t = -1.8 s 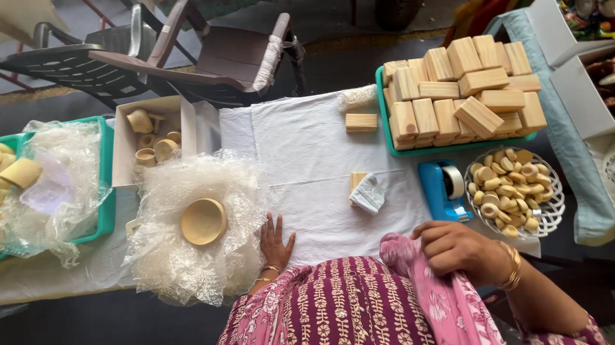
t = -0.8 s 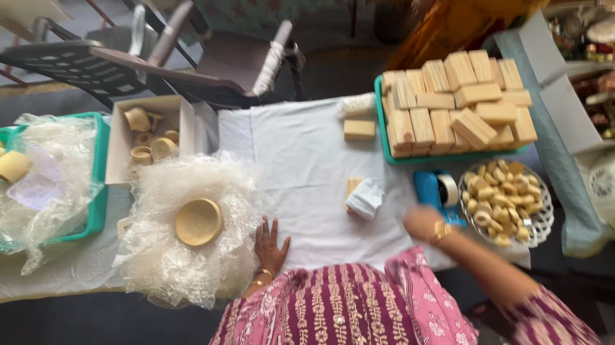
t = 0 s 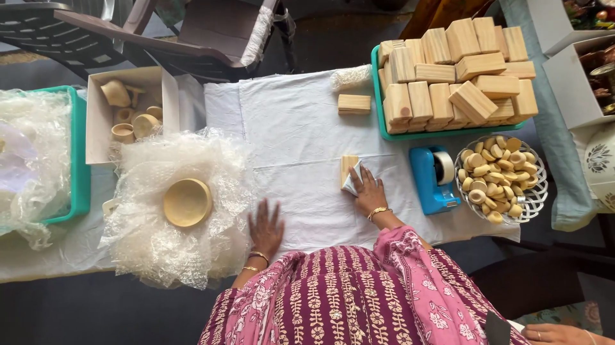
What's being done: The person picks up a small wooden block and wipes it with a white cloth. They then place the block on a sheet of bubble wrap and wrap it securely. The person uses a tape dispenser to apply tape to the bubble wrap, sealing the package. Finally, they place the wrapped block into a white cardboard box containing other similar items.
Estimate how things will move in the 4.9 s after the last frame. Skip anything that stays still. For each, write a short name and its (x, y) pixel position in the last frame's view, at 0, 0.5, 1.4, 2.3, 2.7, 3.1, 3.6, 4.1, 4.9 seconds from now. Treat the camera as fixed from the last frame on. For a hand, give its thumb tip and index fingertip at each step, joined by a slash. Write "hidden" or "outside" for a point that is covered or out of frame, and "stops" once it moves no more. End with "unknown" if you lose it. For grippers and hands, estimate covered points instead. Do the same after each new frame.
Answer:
small wooden block box with swivel lid: (349, 171) (349, 171) (349, 171) (343, 174) (331, 167) (309, 184) (317, 198) (298, 213) (293, 211)
small folded white cloth: (354, 179) (352, 176) (342, 179) (345, 184) (342, 172) (352, 169) (323, 180) (360, 186) (349, 184)
left hand: (284, 220)/(277, 201) (298, 250)/(286, 211) (302, 255)/(289, 218) (296, 250)/(283, 209) (299, 195)/(304, 191) (296, 170)/(316, 178) (310, 182)/(323, 185) (283, 196)/(308, 201) (284, 192)/(301, 200)
right hand: (359, 196)/(350, 166) (362, 187)/(348, 162) (339, 195)/(333, 173) (353, 201)/(339, 181) (345, 181)/(338, 159) (349, 175)/(348, 176) (319, 196)/(321, 172) (376, 179)/(355, 184) (357, 179)/(349, 183)

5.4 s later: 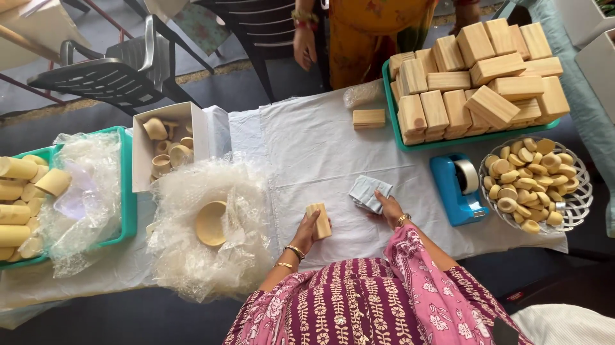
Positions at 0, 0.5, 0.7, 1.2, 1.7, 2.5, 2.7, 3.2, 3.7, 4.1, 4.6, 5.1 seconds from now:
small folded white cloth: (369, 193) (368, 192) (367, 192) (371, 194) (377, 200) (379, 206) (379, 207) (381, 208) (378, 209) (355, 236) (362, 224) (337, 223)
stack of bubble wrap sheets: (211, 230) (211, 230) (211, 230) (211, 230) (211, 230) (211, 230) (211, 230) (222, 228) (225, 216) (226, 231) stops
left hand: (319, 209)/(321, 209) (320, 210)/(320, 206) (326, 216)/(321, 208) (320, 217)/(319, 212) (317, 227)/(310, 218) (315, 248)/(306, 231) (249, 280)/(234, 283) (228, 269)/(235, 263) (216, 266)/(197, 271) (306, 249)/(297, 230) (319, 221)/(314, 212) (311, 206)/(326, 193)
right hand: (376, 189)/(373, 193) (373, 191)/(369, 192) (371, 191)/(368, 192) (374, 196)/(370, 195) (380, 202)/(377, 201) (382, 207)/(379, 205) (382, 208)/(380, 207) (384, 210)/(387, 211) (381, 211)/(381, 210) (365, 237)/(361, 235) (369, 227)/(366, 226) (334, 244)/(334, 217)

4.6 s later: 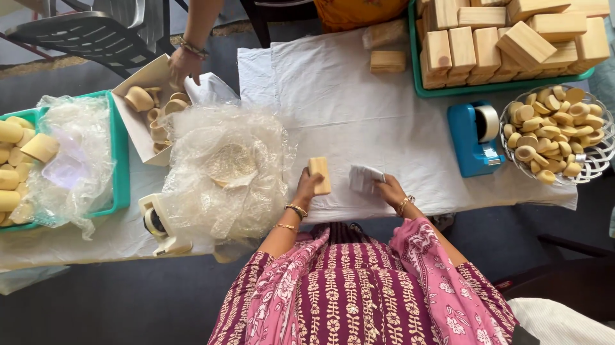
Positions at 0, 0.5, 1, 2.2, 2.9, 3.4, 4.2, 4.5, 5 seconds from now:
small wooden block box with swivel lid: (319, 175) (332, 161) (332, 146) (333, 150) (340, 165) (336, 161) (345, 171) (349, 160) (372, 137)
small folded white cloth: (366, 180) (342, 171) (334, 165) (332, 172) (361, 169) (356, 156) (361, 146) (378, 131) (379, 137)
left hand: (322, 175)/(317, 167) (315, 153)/(331, 140) (323, 146)/(326, 130) (319, 148)/(327, 137) (342, 164)/(335, 150) (317, 155)/(335, 152) (329, 162)/(343, 157) (335, 154)/(344, 148) (381, 164)/(373, 133)
right hand: (373, 183)/(370, 183) (338, 192)/(339, 165) (339, 184)/(329, 162) (335, 197)/(325, 173) (352, 171)/(350, 165) (357, 164)/(356, 143) (354, 176)/(356, 141) (382, 154)/(381, 141) (376, 142)/(353, 138)

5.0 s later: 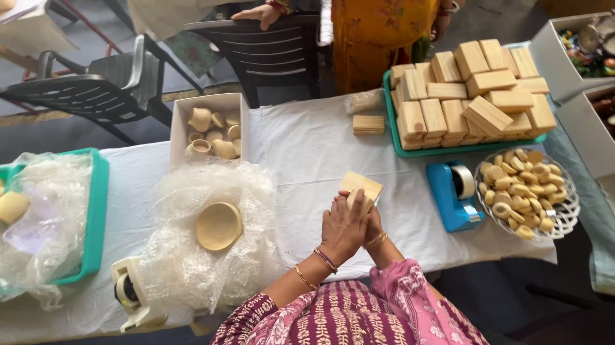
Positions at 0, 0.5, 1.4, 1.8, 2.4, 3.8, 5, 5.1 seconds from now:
small wooden block box with swivel lid: (359, 192) (332, 180) (324, 201) (318, 202) (334, 211) (339, 203) (343, 212) (344, 213)
small folded white cloth: (366, 192) (368, 199) (348, 192) (332, 207) (338, 185) (345, 177) (353, 181) (355, 183)
left hand: (369, 217)/(361, 188) (339, 198)/(326, 174) (312, 198)/(318, 186) (306, 195)/(324, 189) (324, 200)/(327, 193) (328, 186)/(336, 174) (329, 195)/(349, 202) (329, 198)/(346, 196)
right hand: (363, 196)/(342, 192) (439, 187)/(436, 188) (357, 205)/(346, 183) (336, 230)/(328, 204) (339, 204)/(335, 180) (343, 194)/(344, 174) (349, 202)/(346, 184) (354, 202)/(349, 185)

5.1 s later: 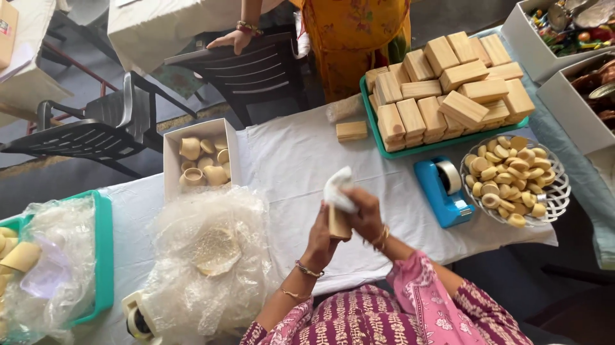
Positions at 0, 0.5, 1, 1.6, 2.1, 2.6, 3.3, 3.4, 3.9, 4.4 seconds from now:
small wooden block box with swivel lid: (339, 218) (333, 209) (335, 196) (330, 203) (331, 206) (330, 208) (329, 202) (329, 203) (326, 205) (346, 207)
small folded white cloth: (339, 190) (356, 194) (338, 211) (337, 202) (338, 218) (335, 216) (355, 193) (351, 209) (347, 206) (364, 194)
left hand: (322, 206)/(339, 202) (321, 204)/(337, 196) (321, 198)/(329, 182) (310, 192)/(338, 185) (312, 197)/(340, 197) (313, 201)/(338, 201) (320, 192)/(334, 185) (317, 191)/(328, 182) (312, 192)/(310, 191) (339, 202)/(328, 202)
right hand: (345, 207)/(337, 192) (354, 199)/(350, 189) (350, 219)/(341, 205) (346, 212)/(337, 200) (344, 231)/(333, 217) (337, 230)/(329, 213) (360, 197)/(354, 188) (356, 214)/(349, 203) (343, 224)/(342, 203) (356, 227)/(352, 189)

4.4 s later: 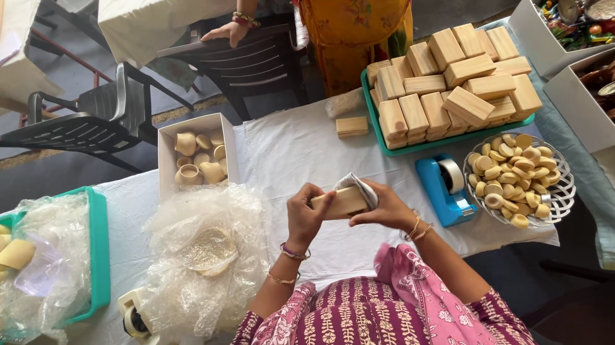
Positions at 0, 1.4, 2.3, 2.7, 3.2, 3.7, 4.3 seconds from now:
small wooden block box with swivel lid: (340, 202) (334, 204) (327, 180) (316, 183) (319, 184) (320, 188) (337, 192)
small folded white cloth: (358, 189) (366, 190) (343, 207) (354, 206) (340, 220) (339, 223) (352, 216)
left hand: (334, 197)/(322, 196) (337, 229)/(337, 184) (330, 180)/(335, 182) (308, 167)/(318, 173) (315, 175)/(325, 179) (314, 175)/(325, 183) (345, 191)/(338, 194)
right hand: (350, 222)/(347, 184) (361, 200)/(357, 191) (341, 209)/(333, 197) (353, 211)/(345, 202) (338, 220)/(330, 212) (342, 218)/(337, 210) (349, 211)/(339, 204)

